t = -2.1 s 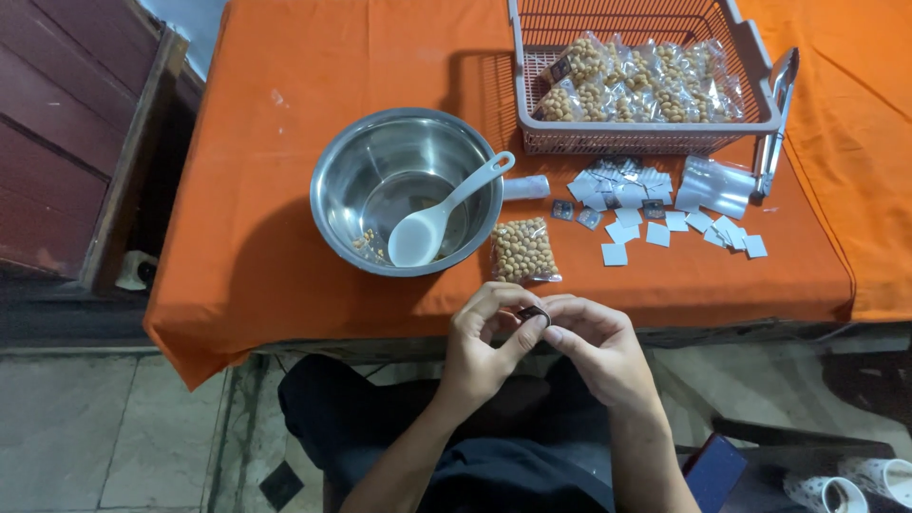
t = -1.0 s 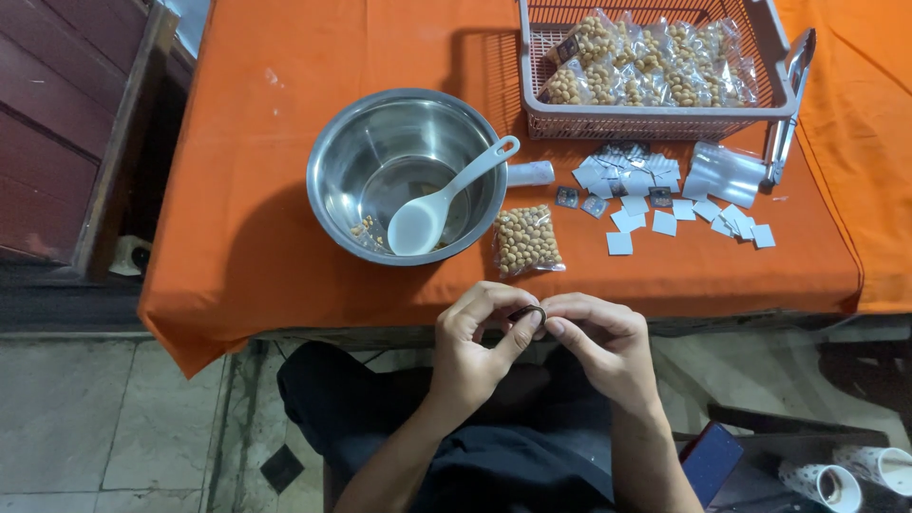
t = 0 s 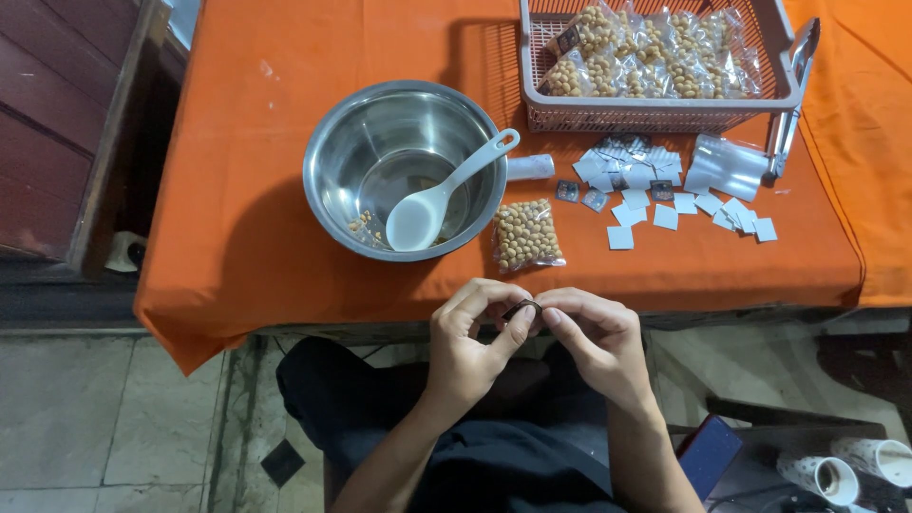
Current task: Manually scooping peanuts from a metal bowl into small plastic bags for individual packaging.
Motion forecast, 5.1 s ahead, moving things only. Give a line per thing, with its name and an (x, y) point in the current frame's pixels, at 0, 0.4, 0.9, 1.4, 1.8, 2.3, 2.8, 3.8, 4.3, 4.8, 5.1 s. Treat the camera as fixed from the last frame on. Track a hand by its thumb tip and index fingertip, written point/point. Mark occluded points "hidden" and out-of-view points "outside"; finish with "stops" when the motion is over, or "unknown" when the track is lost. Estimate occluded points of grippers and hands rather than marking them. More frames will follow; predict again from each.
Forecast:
small dark square sticker label: (524, 308) (523, 308) (521, 308) (525, 309) (527, 306) (529, 311) (529, 309) (534, 301) (547, 294) (539, 294) (537, 293)
left hand: (533, 309)/(530, 300) (531, 310)/(527, 299) (532, 312)/(528, 301) (535, 314)/(531, 303) (539, 311)/(538, 302) (536, 310)/(539, 300) (536, 309)/(537, 297) (538, 303)/(524, 296) (554, 320)/(548, 300) (537, 308)/(537, 300) (535, 317)/(534, 298)
right hand: (546, 311)/(529, 311) (545, 312)/(528, 314) (541, 315)/(527, 317) (545, 309)/(531, 312) (551, 309)/(528, 316) (552, 314)/(537, 318) (553, 309)/(537, 318) (552, 310)/(542, 317) (554, 307)/(547, 318) (547, 308)/(541, 313) (546, 317)/(548, 295)

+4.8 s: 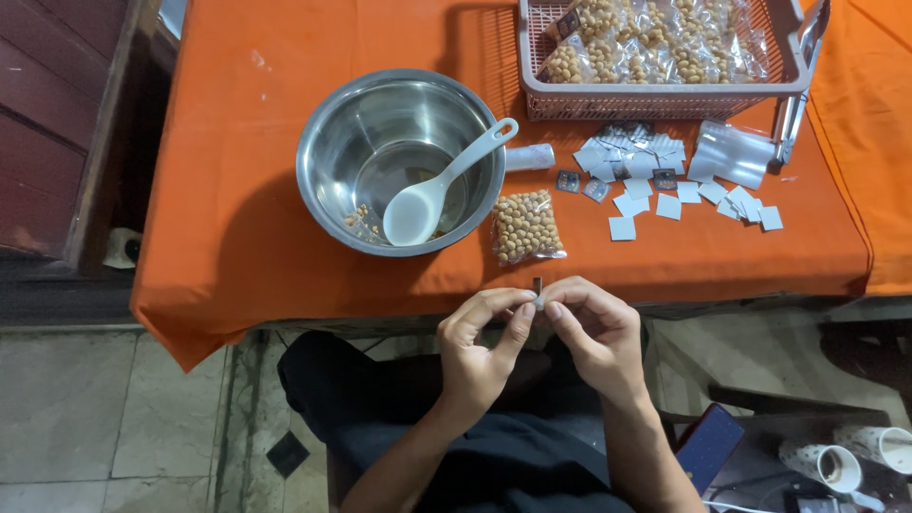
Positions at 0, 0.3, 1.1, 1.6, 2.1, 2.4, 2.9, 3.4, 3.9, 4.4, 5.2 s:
small dark square sticker label: (537, 291) (536, 289) (543, 295) (518, 280) (517, 275) (509, 276) (537, 249) (536, 222) stops
white square sticker backing paper: (539, 304) hidden hidden (600, 220) stops
left hand: (535, 304)/(536, 297) (534, 314)/(532, 295) (539, 321)/(539, 308) (506, 290)/(507, 282) (509, 288)/(512, 282) (513, 290)/(510, 283) (528, 256)/(524, 248) (513, 246)/(505, 226) (515, 250)/(515, 230) (514, 250)/(517, 233) (518, 257)/(502, 222)
right hand: (546, 304)/(539, 310) (544, 314)/(547, 291) (555, 312)/(561, 287) (587, 244)/(594, 234) (503, 281)/(516, 283) (515, 279)/(519, 279) (551, 253)/(548, 264) (545, 226)/(546, 232) (536, 224)/(543, 228) (532, 218)/(542, 215) (552, 207)/(546, 175)

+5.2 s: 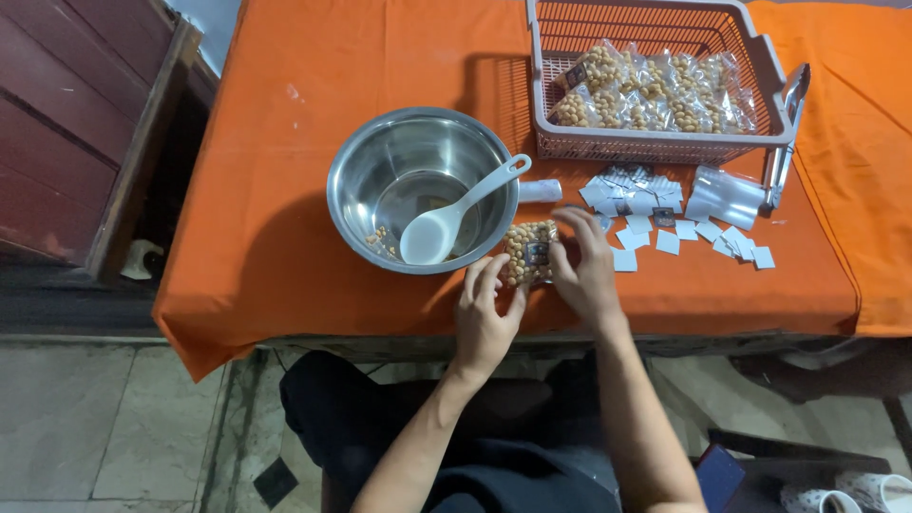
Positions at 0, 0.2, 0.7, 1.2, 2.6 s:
small clear bag of peanuts: (532, 254) (532, 255) (531, 260) (569, 215) hidden
left hand: (523, 288)/(509, 255) (524, 288)/(508, 250) (517, 287)/(506, 251) (513, 286)/(492, 252) (508, 290)/(510, 277)
right hand: (555, 242)/(550, 213) (547, 226)/(528, 201) (538, 270)/(518, 220) (571, 227)/(551, 157) (570, 188)/(570, 168)

